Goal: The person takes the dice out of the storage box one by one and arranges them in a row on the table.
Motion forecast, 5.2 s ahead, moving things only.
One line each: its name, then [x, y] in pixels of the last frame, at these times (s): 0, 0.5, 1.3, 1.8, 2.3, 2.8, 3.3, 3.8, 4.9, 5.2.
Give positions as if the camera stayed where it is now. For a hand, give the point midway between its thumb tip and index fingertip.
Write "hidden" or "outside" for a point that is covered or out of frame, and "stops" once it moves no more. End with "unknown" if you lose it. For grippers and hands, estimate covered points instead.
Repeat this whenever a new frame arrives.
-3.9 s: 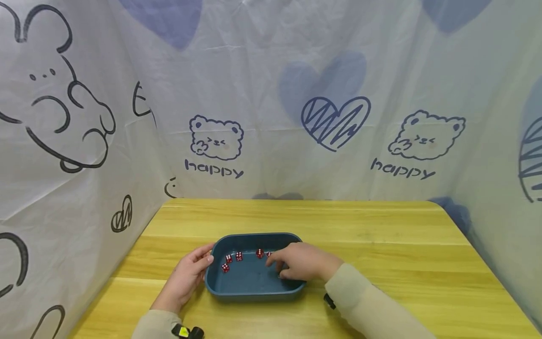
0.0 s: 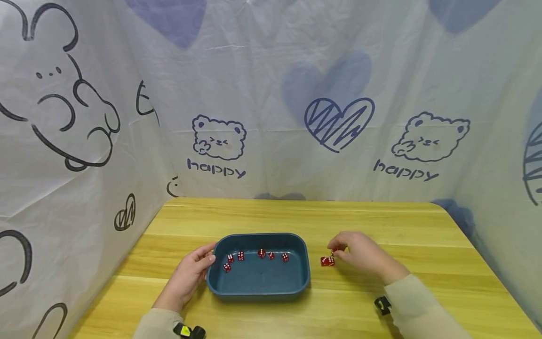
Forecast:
right hand: [327, 246] [331, 250] [328, 253] [327, 251] [323, 249] [320, 246] [315, 243] [307, 242] [283, 240] [276, 242]

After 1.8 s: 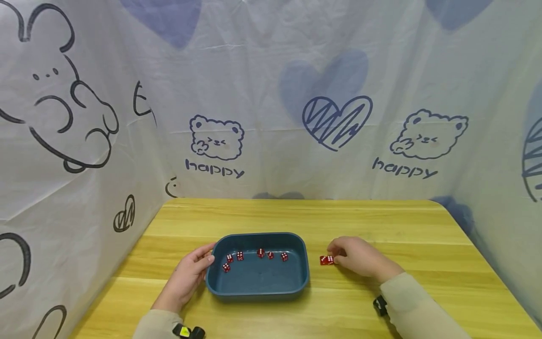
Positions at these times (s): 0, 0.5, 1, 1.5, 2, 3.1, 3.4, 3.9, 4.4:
right hand: [326, 250] [322, 248] [320, 245] [314, 242] [306, 242] [282, 240] [275, 242] [266, 245] [262, 251]

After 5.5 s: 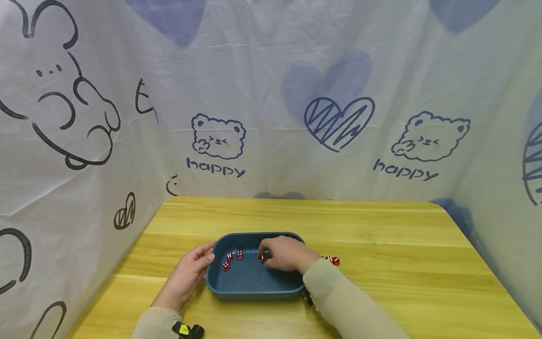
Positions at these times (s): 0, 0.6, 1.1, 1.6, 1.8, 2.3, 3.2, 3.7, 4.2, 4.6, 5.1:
red die: [263, 258] [264, 263] [262, 265] [259, 258] [260, 257] [260, 256] [266, 253] [272, 250] [281, 246] [289, 243] [305, 243]
right hand: [262, 256] [262, 259] [260, 263] [256, 258] [257, 256] [257, 255] [262, 252] [269, 248] [278, 244] [285, 242] [300, 241]

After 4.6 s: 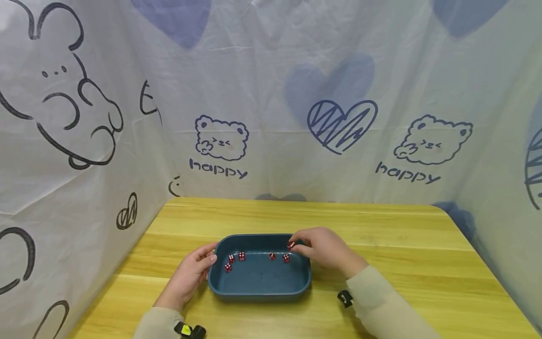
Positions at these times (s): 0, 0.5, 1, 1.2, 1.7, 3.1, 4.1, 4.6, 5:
red die: [291, 245] [308, 246] [323, 247] [328, 247] [337, 251] [346, 258] [344, 262] stops
right hand: [288, 244] [303, 243] [317, 244] [322, 245] [330, 248] [338, 254] [338, 258] stops

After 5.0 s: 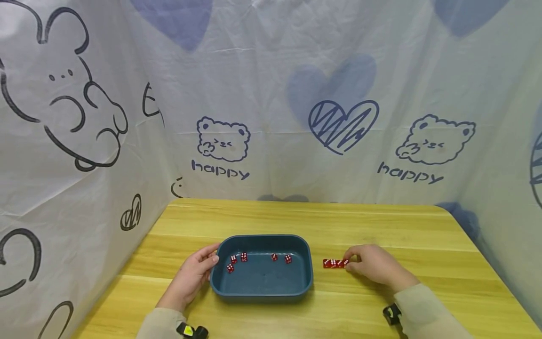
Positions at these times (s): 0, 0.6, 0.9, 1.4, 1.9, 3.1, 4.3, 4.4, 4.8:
right hand: [339, 259] [335, 253] [331, 250] [326, 248] [318, 247] [299, 244] [273, 249] [271, 249] [270, 253]

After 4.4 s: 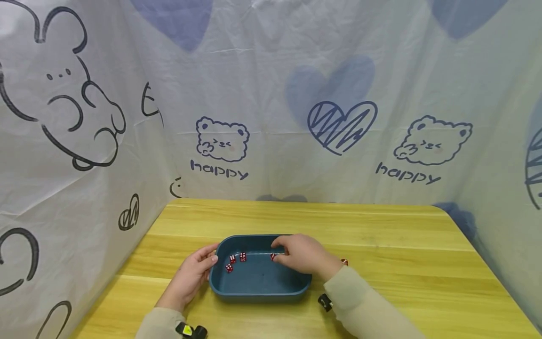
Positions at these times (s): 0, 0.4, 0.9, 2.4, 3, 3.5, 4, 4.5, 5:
red die: [274, 257] [274, 257] [273, 257] [271, 267] [270, 264] [273, 259] [285, 251] [305, 245] [326, 248]
right hand: [270, 249] [269, 253] [272, 255] [268, 263] [266, 259] [270, 254] [282, 246] [299, 242] [319, 244]

